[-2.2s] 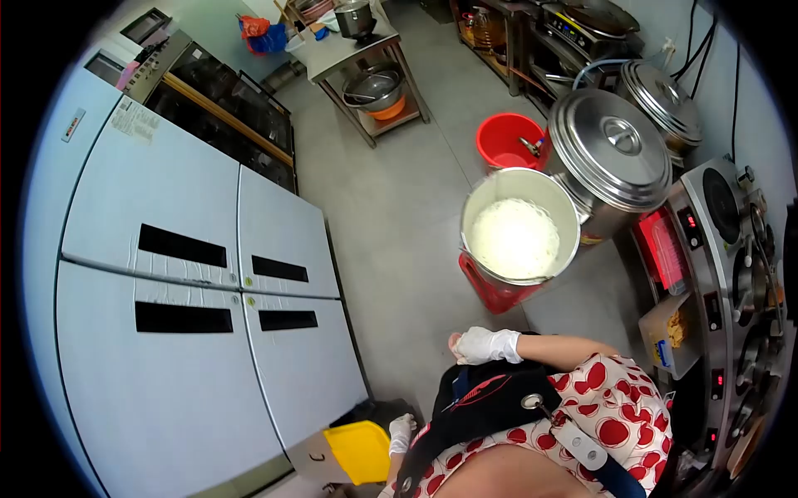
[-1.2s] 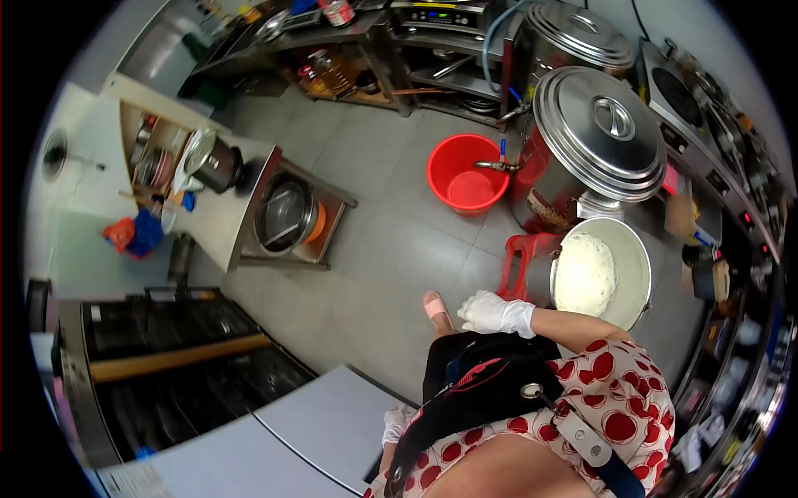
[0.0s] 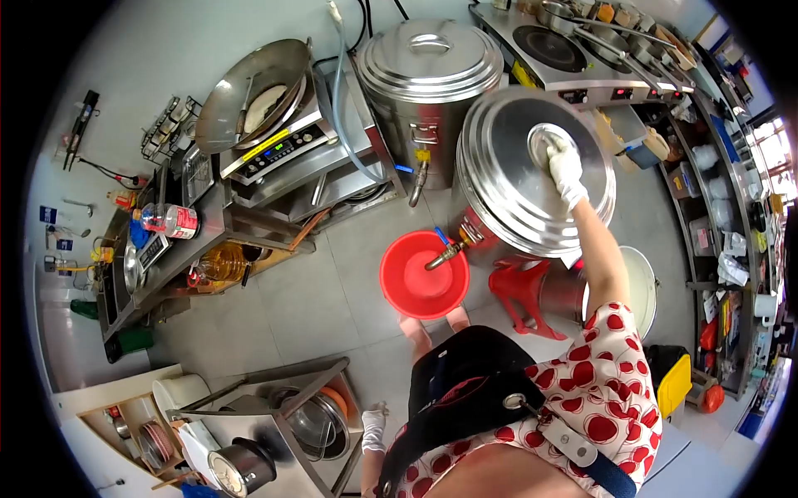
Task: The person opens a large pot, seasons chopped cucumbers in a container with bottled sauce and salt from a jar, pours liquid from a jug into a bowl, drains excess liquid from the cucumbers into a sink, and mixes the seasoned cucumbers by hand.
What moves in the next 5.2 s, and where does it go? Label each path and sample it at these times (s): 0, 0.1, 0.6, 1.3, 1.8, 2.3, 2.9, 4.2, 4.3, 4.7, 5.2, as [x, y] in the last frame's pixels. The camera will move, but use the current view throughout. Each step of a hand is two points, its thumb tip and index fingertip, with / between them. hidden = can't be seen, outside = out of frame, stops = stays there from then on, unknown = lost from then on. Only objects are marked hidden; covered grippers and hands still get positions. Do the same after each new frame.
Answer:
large steel pot lid: [536, 168] [540, 147] [596, 116] [589, 125] [594, 132] [596, 136] [578, 136] [604, 282] stops
translucent blue water hose: [339, 124] [339, 124] [339, 124] [339, 124] [339, 124] [339, 124] [339, 124] [339, 124] [339, 124] [338, 98] [313, 135]
left hand: [383, 401]/[386, 404] [375, 400]/[378, 403] [341, 359]/[344, 363] [333, 352]/[335, 360] [329, 347]/[330, 356] [329, 348]/[330, 355] [326, 348]/[327, 355] [369, 204]/[366, 205] [366, 179]/[363, 181] [359, 157]/[361, 163] [313, 117]/[322, 131]
right hand: [551, 148]/[550, 134] [561, 130]/[557, 115] [598, 112]/[583, 111] [590, 122]/[575, 121] [589, 132]/[580, 125] [580, 137]/[576, 128] [557, 131]/[562, 127] [628, 279]/[642, 272] [626, 277]/[638, 271] [410, 233]/[406, 235] [388, 178]/[377, 170]

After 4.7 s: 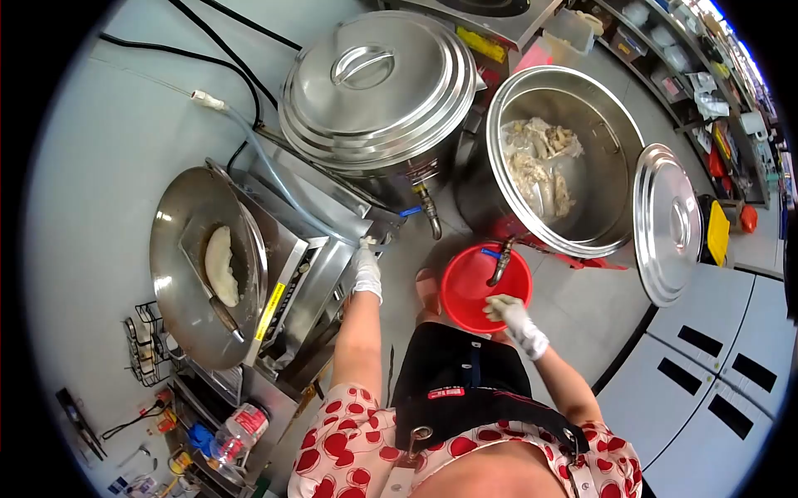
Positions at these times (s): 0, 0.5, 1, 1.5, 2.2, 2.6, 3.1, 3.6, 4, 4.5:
translucent blue water hose: [289, 193] [343, 299] [336, 220] [350, 203] [367, 223] [379, 224] [375, 205] [365, 190] [360, 190] [361, 180]
left hand: [363, 238]/[368, 241] [317, 273]/[339, 277] [246, 145]/[247, 147] [207, 93]/[206, 89] [280, 42]/[280, 18] [482, 248]/[510, 214] [493, 213]/[517, 193] [498, 196]/[515, 165] [504, 197]/[518, 162] [475, 285]/[483, 253]
right hand: [493, 298]/[488, 300] [467, 285]/[448, 284] [546, 225]/[533, 222] [539, 212]/[531, 213] [533, 210]/[522, 211] [533, 206]/[521, 206] [533, 307]/[520, 304] [531, 362]/[524, 359] [538, 358]/[530, 357] [537, 369]/[529, 368]

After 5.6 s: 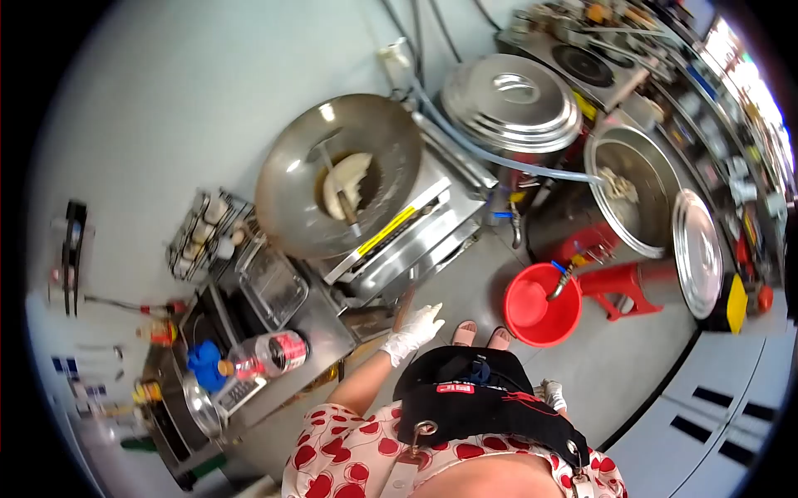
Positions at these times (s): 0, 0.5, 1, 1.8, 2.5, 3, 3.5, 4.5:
sauce bottle with red label: [267, 355] [267, 355] [267, 355] [270, 359] [344, 497] outside outside outside
small gold bottle cap: [226, 367] [226, 367] [226, 367] [231, 371] outside outside outside outside
left hand: [442, 322]/[439, 304] [402, 388]/[392, 379] [364, 429]/[359, 425] [260, 387]/[257, 383] outside outside outside outside
right hand: [543, 377]/[538, 382] [530, 286]/[529, 291] [389, 355]/[391, 356] [228, 387]/[225, 375] outside outside outside outside

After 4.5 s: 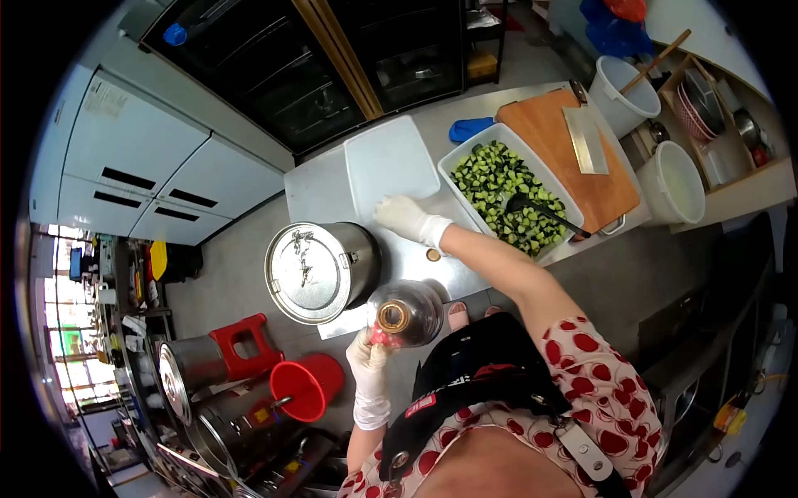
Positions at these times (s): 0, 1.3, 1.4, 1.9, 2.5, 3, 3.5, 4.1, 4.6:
sauce bottle with red label: [404, 314] [405, 239] stops
black ladle: [539, 210] [554, 179] [550, 159] [519, 179] [547, 193] [542, 206] [548, 191] [509, 183] [517, 176]
left hand: [378, 345]/[388, 330] [520, 272]/[498, 266] [526, 267]/[503, 261] [522, 264]/[505, 259] [519, 267]/[505, 258] [521, 266]/[505, 257] [520, 265]/[506, 257] [519, 266]/[506, 259] [495, 249]/[492, 244]
right hand: [386, 219]/[386, 218] [566, 213]/[559, 201] [559, 190]/[554, 178] [539, 200]/[532, 196] [567, 215]/[561, 207] [575, 223]/[563, 221] [575, 216]/[568, 207] [527, 198]/[524, 192] [535, 170]/[531, 169]

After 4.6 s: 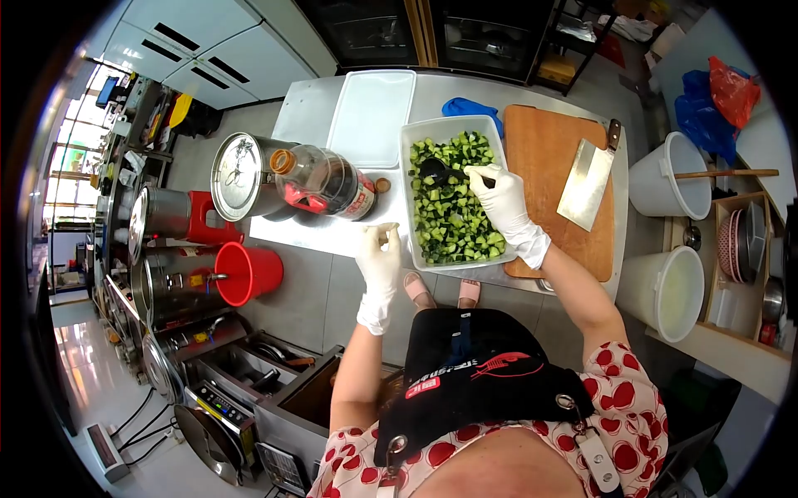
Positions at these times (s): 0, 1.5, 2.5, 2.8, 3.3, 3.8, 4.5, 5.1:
sauce bottle with red label: [323, 182] [323, 182] [323, 182] [323, 182] [323, 182] [327, 181] [341, 224] [372, 218]
black ladle: [446, 172] [478, 215] [461, 227] [455, 230] [475, 234] [475, 230] [496, 176] [482, 153]
left hand: [394, 232]/[393, 225] [432, 228]/[433, 215] [309, 474]/[343, 449] [291, 254]/[283, 230] [295, 210]/[295, 198] [300, 202]/[319, 202] [315, 228]/[331, 233] [379, 198]/[376, 215]
right hand: [471, 174]/[470, 172] [510, 265]/[499, 248] [405, 274]/[393, 246] [462, 250]/[459, 216] [511, 289]/[517, 244] [518, 275]/[507, 254] [542, 193]/[535, 184] [523, 136]/[515, 146]

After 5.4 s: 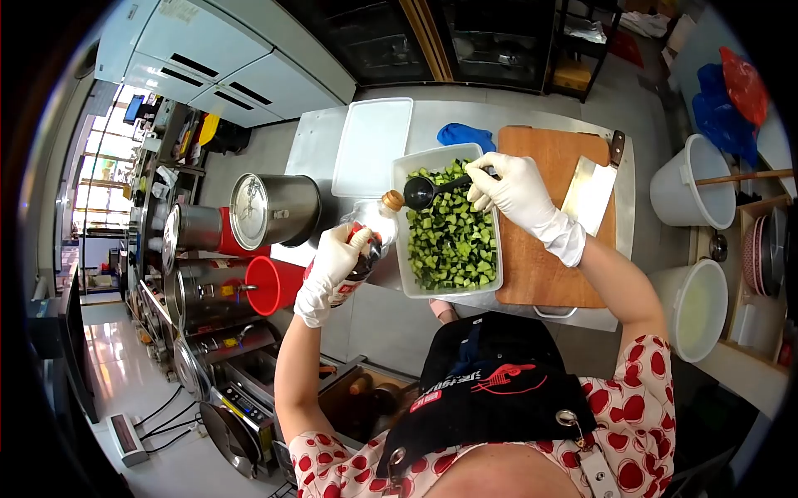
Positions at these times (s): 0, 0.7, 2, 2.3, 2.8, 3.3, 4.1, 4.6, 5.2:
sauce bottle with red label: [360, 243] [353, 238] [360, 225] [362, 222] [365, 218] [368, 213] stops
black ladle: [441, 188] [440, 187] [456, 181] [462, 212] stops
left hand: [369, 229]/[364, 245] [376, 222]/[366, 237] [381, 208]/[369, 222] [383, 202]/[370, 220] [389, 197]/[376, 216] [391, 192]/[377, 210] stops
right hand: [471, 170]/[469, 180] [467, 170]/[465, 179] [481, 204]/[468, 189] [493, 248]/[479, 232] [503, 254]/[487, 238] stops

